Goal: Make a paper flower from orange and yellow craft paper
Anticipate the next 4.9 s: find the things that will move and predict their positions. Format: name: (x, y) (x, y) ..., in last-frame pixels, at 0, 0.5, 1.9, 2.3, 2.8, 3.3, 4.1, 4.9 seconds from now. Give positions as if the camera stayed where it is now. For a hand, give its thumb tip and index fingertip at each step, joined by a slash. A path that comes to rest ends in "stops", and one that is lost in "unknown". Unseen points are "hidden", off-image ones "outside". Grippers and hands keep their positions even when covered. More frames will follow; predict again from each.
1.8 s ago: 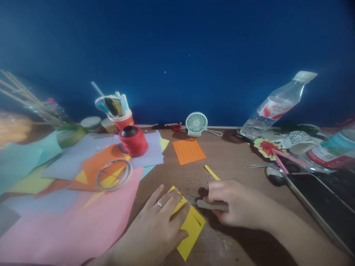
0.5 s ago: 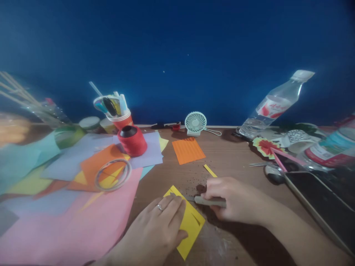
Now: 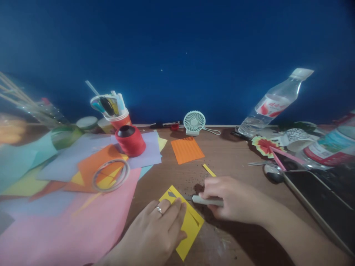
yellow paper sheet: (183, 222) (183, 222) (182, 222) (182, 222) (182, 222) (180, 220) (171, 207) (165, 215)
white-handled knife: (202, 200) (197, 198) (189, 193) (188, 192) (187, 189) (191, 175) stops
narrow yellow paper strip: hidden hidden hidden hidden hidden (188, 201) (185, 185) (186, 189)
left hand: (181, 229)/(187, 207) (181, 229)/(186, 207) (183, 230)/(186, 208) (182, 230)/(186, 208) (183, 231)/(186, 207) (182, 231)/(185, 204) (164, 216)/(172, 208) (165, 216)/(169, 199)
right hand: (217, 205)/(215, 209) (213, 203)/(211, 207) (200, 198)/(197, 200) (198, 196)/(195, 199) (196, 192)/(191, 192) (193, 214)/(202, 211) (203, 192)/(191, 192) (197, 188)/(193, 192)

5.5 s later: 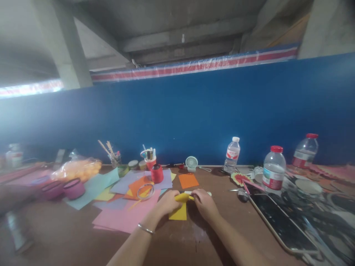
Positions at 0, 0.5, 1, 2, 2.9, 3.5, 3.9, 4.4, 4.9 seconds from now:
yellow paper sheet: (179, 207) (188, 200) (191, 202) (189, 202) (192, 204) stops
left hand: (183, 206)/(180, 200) (184, 194)/(185, 196) (184, 196)/(184, 194) (188, 198)/(189, 194) (186, 195)/(189, 193) (188, 194)/(189, 197) (188, 196)/(190, 197) (188, 196)/(189, 200) (187, 193)/(189, 200)

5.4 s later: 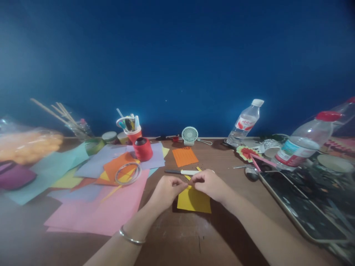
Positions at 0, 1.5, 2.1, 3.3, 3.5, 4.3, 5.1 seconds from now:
yellow paper sheet: (194, 199) (185, 200) (187, 201) (190, 210) (189, 211) (190, 202) (186, 188)
left hand: (188, 184)/(185, 192) (185, 180)/(184, 178) (187, 183)/(186, 178) (184, 183)/(185, 187) (184, 183)/(185, 190) (181, 176)/(184, 188) (177, 175)/(177, 179)
right hand: (194, 185)/(190, 189) (186, 181)/(189, 187) (188, 180)/(188, 186) (186, 185)/(190, 194) (184, 186)/(189, 195) (187, 187)/(189, 193) (195, 177)/(196, 182)

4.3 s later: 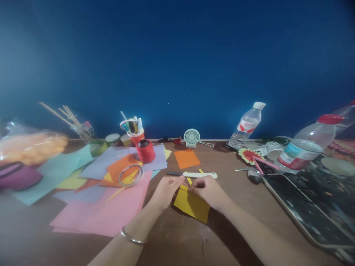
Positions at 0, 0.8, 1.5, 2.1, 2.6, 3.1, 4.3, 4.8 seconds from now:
yellow paper sheet: (192, 204) (189, 190) (189, 183) (187, 183) (190, 200) (194, 203) (193, 204) (193, 207)
left hand: (184, 177)/(187, 190) (180, 177)/(180, 181) (170, 169)/(177, 172) (180, 176)/(179, 179) (187, 182)/(188, 185) (189, 185)/(188, 186) (191, 186)/(191, 191) (192, 188)/(189, 194)
right hand: (190, 189)/(192, 195) (198, 179)/(199, 184) (201, 171)/(198, 173) (196, 176)/(193, 173) (193, 181)/(194, 188) (193, 183)/(195, 191) (192, 181)/(194, 188) (192, 182)/(193, 188)

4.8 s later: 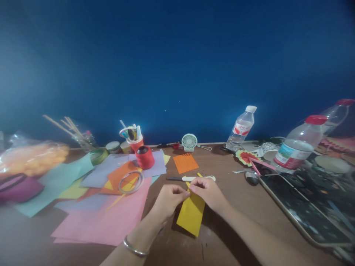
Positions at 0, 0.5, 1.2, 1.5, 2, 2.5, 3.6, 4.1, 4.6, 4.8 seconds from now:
yellow paper sheet: (192, 212) (197, 201) (190, 194) (197, 208) (197, 209) (192, 203) (190, 192) (190, 194) (190, 195) (192, 206)
left hand: (190, 192)/(188, 198) (191, 196)/(189, 201) (179, 183)/(180, 188) (186, 189)/(187, 197) (189, 195)/(189, 200) (182, 190)/(182, 194) (173, 178)/(177, 184) (177, 183)/(179, 185) (178, 185)/(180, 188) (184, 191)/(186, 194)
right hand: (191, 186)/(192, 192) (196, 179)/(196, 184) (197, 181)/(196, 184) (191, 195)/(194, 199) (191, 196)/(192, 200) (197, 190)/(197, 193) (197, 181)/(199, 187) (196, 180)/(197, 189) (193, 183)/(193, 187) (188, 193)/(191, 198)

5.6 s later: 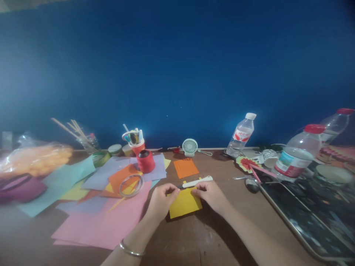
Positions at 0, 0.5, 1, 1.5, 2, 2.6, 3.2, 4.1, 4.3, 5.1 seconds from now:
yellow paper sheet: (185, 203) (187, 208) (186, 206) (185, 192) (184, 190) (186, 188) (186, 187) (188, 198) (185, 194) (189, 202)
left hand: (179, 190)/(179, 194) (182, 193)/(182, 200) (181, 192)/(181, 198) (171, 182)/(174, 185) (175, 186)/(175, 182) (173, 184)/(172, 180) (173, 184)/(172, 179) (178, 188)/(180, 193) (176, 185)/(177, 189) (181, 192)/(182, 192)
right hand: (192, 191)/(197, 197) (189, 193)/(192, 197) (193, 185)/(197, 196) (196, 184)/(193, 186) (197, 185)/(194, 177) (200, 182)/(197, 174) (200, 182)/(198, 174) (195, 184)/(195, 192) (194, 185)/(194, 186) (194, 189)/(194, 193)

